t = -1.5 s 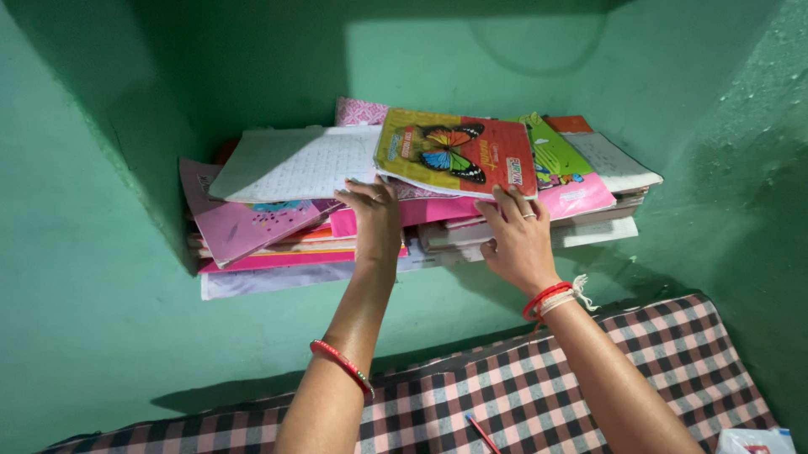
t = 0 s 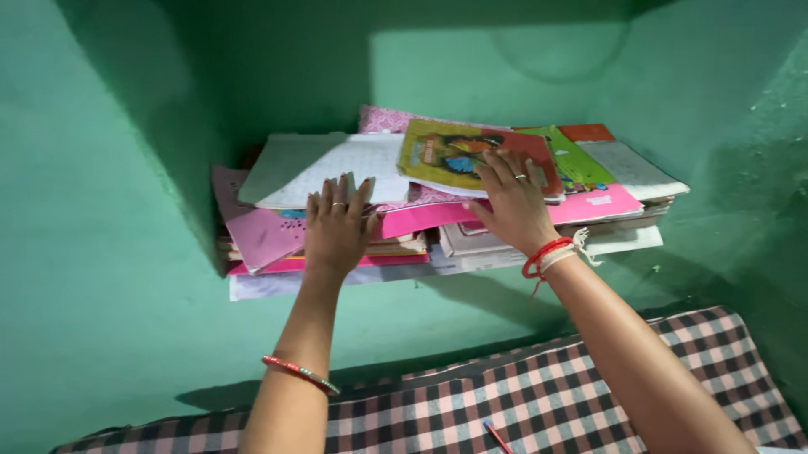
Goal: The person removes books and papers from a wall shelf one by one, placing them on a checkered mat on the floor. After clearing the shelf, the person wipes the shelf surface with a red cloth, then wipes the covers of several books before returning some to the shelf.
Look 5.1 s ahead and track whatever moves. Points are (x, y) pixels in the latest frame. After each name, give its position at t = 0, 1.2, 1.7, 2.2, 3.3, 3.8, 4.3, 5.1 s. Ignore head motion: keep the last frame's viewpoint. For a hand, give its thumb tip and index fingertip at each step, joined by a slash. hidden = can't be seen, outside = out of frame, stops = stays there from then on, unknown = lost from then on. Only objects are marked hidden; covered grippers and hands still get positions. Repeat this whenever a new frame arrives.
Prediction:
butterfly cover notebook: (477, 159) (540, 73) (534, 166) (534, 168) (447, 368) (407, 414) (419, 420) (419, 420)
green and pink notebook: (578, 170) (578, 170) (578, 170) (547, 199) (418, 285) (383, 349) (365, 366) (365, 366)
white coverless notebook: (326, 169) (326, 169) (326, 169) (326, 169) (326, 169) (326, 169) (326, 169) (370, 189)
thin pink booklet: (263, 230) (263, 230) (263, 230) (263, 230) (263, 230) (263, 230) (263, 230) (316, 229)
left hand: (375, 215)/(365, 179) (374, 220)/(364, 179) (370, 221)/(360, 181) (369, 222)/(361, 180) (366, 368)/(367, 351) (357, 424)/(342, 406) (328, 298)/(313, 266) (310, 259)/(321, 227)
right hand: (470, 207)/(481, 166) (606, 121)/(591, 98) (543, 205)/(532, 179) (552, 214)/(546, 179) (479, 416)/(468, 400) (482, 441)/(449, 425) (438, 309)/(425, 293) (424, 211)/(424, 199)

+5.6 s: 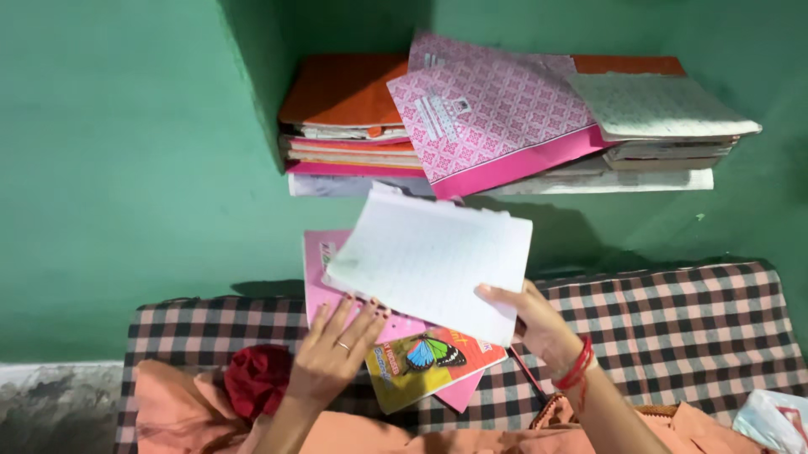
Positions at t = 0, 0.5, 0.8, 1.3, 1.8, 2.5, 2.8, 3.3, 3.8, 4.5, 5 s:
white coverless notebook: (432, 262) (456, 332) (461, 334) (461, 334) (444, 331) (491, 389) stops
thin pink booklet: (347, 293) (389, 355) (400, 409) stops
pink patterned notebook: (473, 54) (473, 54) (473, 54) (473, 54) (473, 54) (473, 54) (492, 84) (503, 107) (452, 291) (443, 321) (378, 369)
worn handwritten notebook: (659, 105) (659, 105) (659, 105) (659, 105) (659, 105) (659, 105) (659, 105) (659, 105) (659, 105) (597, 284) (590, 269)
left hand: (365, 332)/(382, 311) (401, 400)/(416, 364) (472, 254)/(438, 241) (464, 270)/(460, 251) (442, 297)/(448, 278) (400, 222)/(397, 183) (412, 150)/(409, 104) (421, 182)/(391, 124) (391, 293)/(385, 272) (439, 314)/(413, 275) (431, 347)/(413, 301)
right hand: (484, 289)/(478, 285) (493, 352)/(494, 343) (520, 314)/(532, 303) (543, 291)/(545, 286) (504, 298)/(504, 293) (499, 224)/(494, 211) (502, 163)/(500, 142) (495, 190)/(506, 150) (475, 401)/(465, 363) (539, 319)/(544, 294) (618, 292)/(622, 264)

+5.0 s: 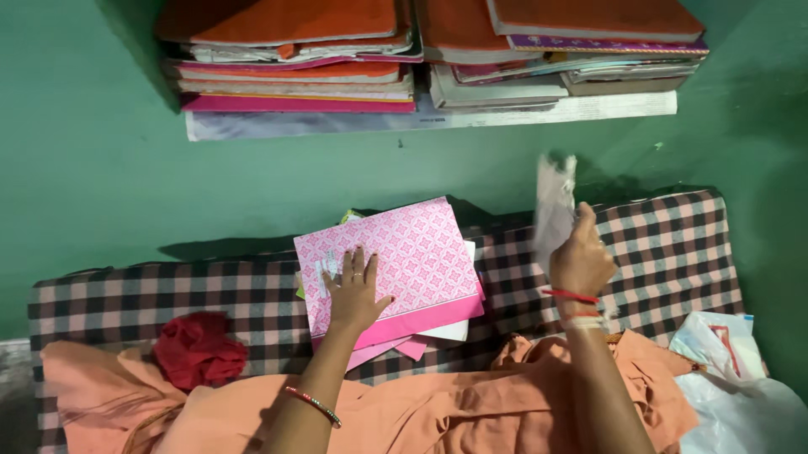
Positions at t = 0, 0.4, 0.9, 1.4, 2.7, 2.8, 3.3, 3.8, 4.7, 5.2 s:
worn handwritten notebook: (555, 212) (422, 252) (397, 305) (397, 305) (397, 305) hidden hidden hidden hidden hidden
stack of orange-covered books: (284, 23) (284, 23) (284, 23) outside (387, 257) (389, 269) (399, 319) (403, 341) stops
orange book with purple book: (593, 19) (593, 19) (593, 19) (593, 19) (593, 19) (593, 19) (593, 19) (593, 19) (582, 41) (424, 279)
left hand: (392, 300)/(373, 254) (332, 270)/(326, 242) (314, 229)/(311, 199) (310, 133)/(312, 81) (297, 261)/(322, 244) (298, 280)/(319, 263) (303, 233)/(303, 220) (419, 90)/(412, 30) (404, 132)/(409, 65) (366, 212)/(386, 202)
right hand: (579, 235)/(585, 206) (497, 239)/(491, 216) (442, 253)/(439, 231) (440, 64)/(437, 71) (466, 258)/(471, 233) (469, 271)/(472, 249) (471, 272)/(481, 257) (558, 116)/(579, 90) (550, 117)/(543, 91) (390, 368)/(369, 326)

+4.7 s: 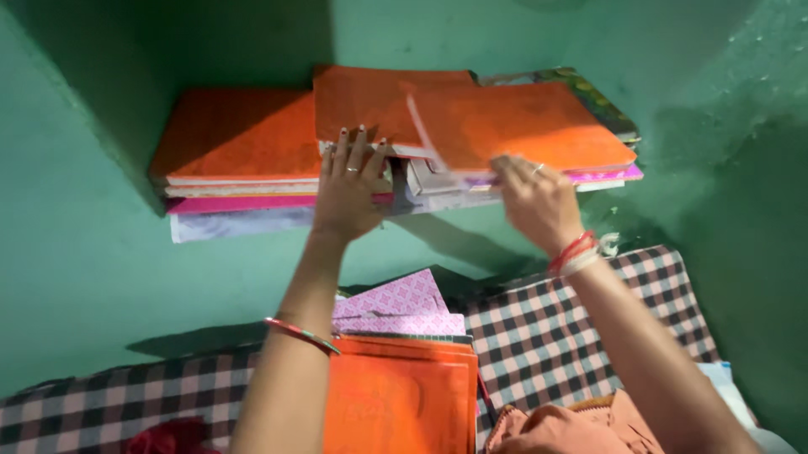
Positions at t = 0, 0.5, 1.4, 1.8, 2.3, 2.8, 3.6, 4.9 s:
orange book with purple book: (520, 129) (415, 335) (357, 281) stops
thick orange-covered book: (376, 107) (376, 107) (380, 108) (397, 105) (400, 163) (406, 349) stops
stack of orange-covered books: (246, 139) (246, 139) (246, 139) (246, 139) (246, 139) (246, 139) (284, 123) (319, 169)
left hand: (385, 203)/(384, 149) (356, 278)/(374, 266) (340, 192)/(301, 141) (349, 197)/(313, 147) (319, 211)/(306, 168) (350, 341)/(343, 320) (259, 222)/(240, 188) (221, 216)/(253, 209)
right hand: (507, 184)/(498, 164) (390, 432)/(366, 389) (415, 173)/(417, 136) (408, 142)/(412, 126) (428, 213)/(425, 192) (408, 406)/(383, 383) (409, 180)/(408, 172) (405, 211)/(396, 208)

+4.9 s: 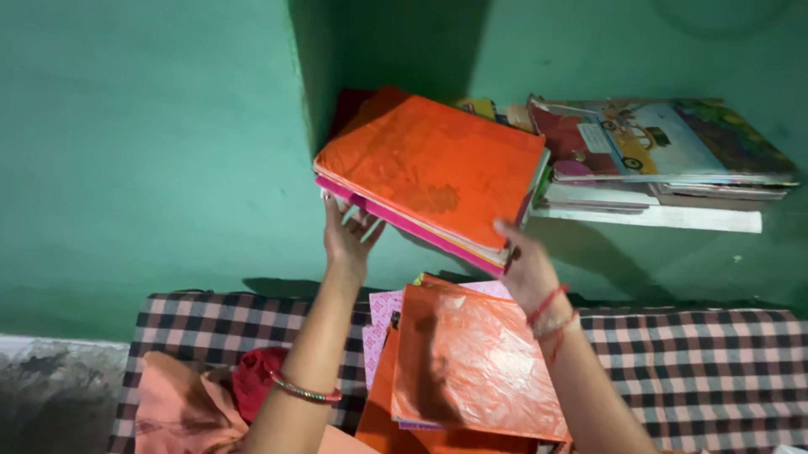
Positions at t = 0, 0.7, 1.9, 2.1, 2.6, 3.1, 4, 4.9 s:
stack of orange-covered books: (432, 170) (447, 316) (463, 344) stops
yellow and red cartoon book: (470, 108) (470, 108) (470, 108) (470, 108) (399, 119) (408, 142) (459, 336) (491, 413)
left hand: (328, 198)/(354, 196) (346, 276)/(364, 275) (401, 189)/(374, 141) (402, 204)/(374, 147) (404, 206)/(374, 146) (398, 223)/(374, 161) (449, 381)/(473, 347) (501, 240)/(476, 162)
right hand: (500, 224)/(490, 219) (534, 312)/(529, 295) (492, 209)/(505, 192) (462, 168)/(482, 146) (478, 145)/(483, 148) (489, 186)/(490, 192) (547, 345)/(540, 334) (645, 178)/(626, 182)

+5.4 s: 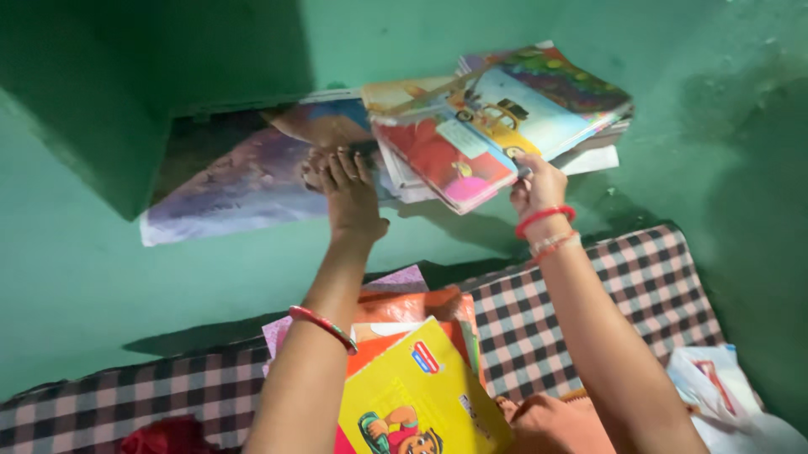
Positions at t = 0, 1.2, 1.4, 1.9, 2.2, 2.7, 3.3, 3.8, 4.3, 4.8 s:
books with colorful car cover: (499, 129) (646, 293) stops
feather cover notebook: (398, 107) (398, 107) (398, 107) (423, 140) (464, 208) (547, 302) (524, 325) stops
book stack topped with orange booklet: hidden (536, 87) (536, 87) (536, 87) (536, 87) (536, 87) (536, 87) (534, 87) (524, 85) (551, 164)
left hand: (387, 223)/(355, 153) (359, 243)/(350, 165) (362, 246)/(349, 165) (356, 239)/(350, 169) (357, 248)/(352, 168) (352, 241)/(350, 165) (352, 184)/(340, 165) (352, 186)/(340, 169) (352, 197)/(337, 174) (351, 202)/(340, 172)
right hand: (523, 157)/(521, 162) (547, 191)/(537, 189) (503, 168)/(502, 168) (460, 161)/(461, 175) (546, 232)/(540, 230) (612, 321)/(606, 329) (553, 138)/(543, 146) (547, 119)/(541, 131) (537, 105)/(538, 121) (589, 224)/(579, 214)

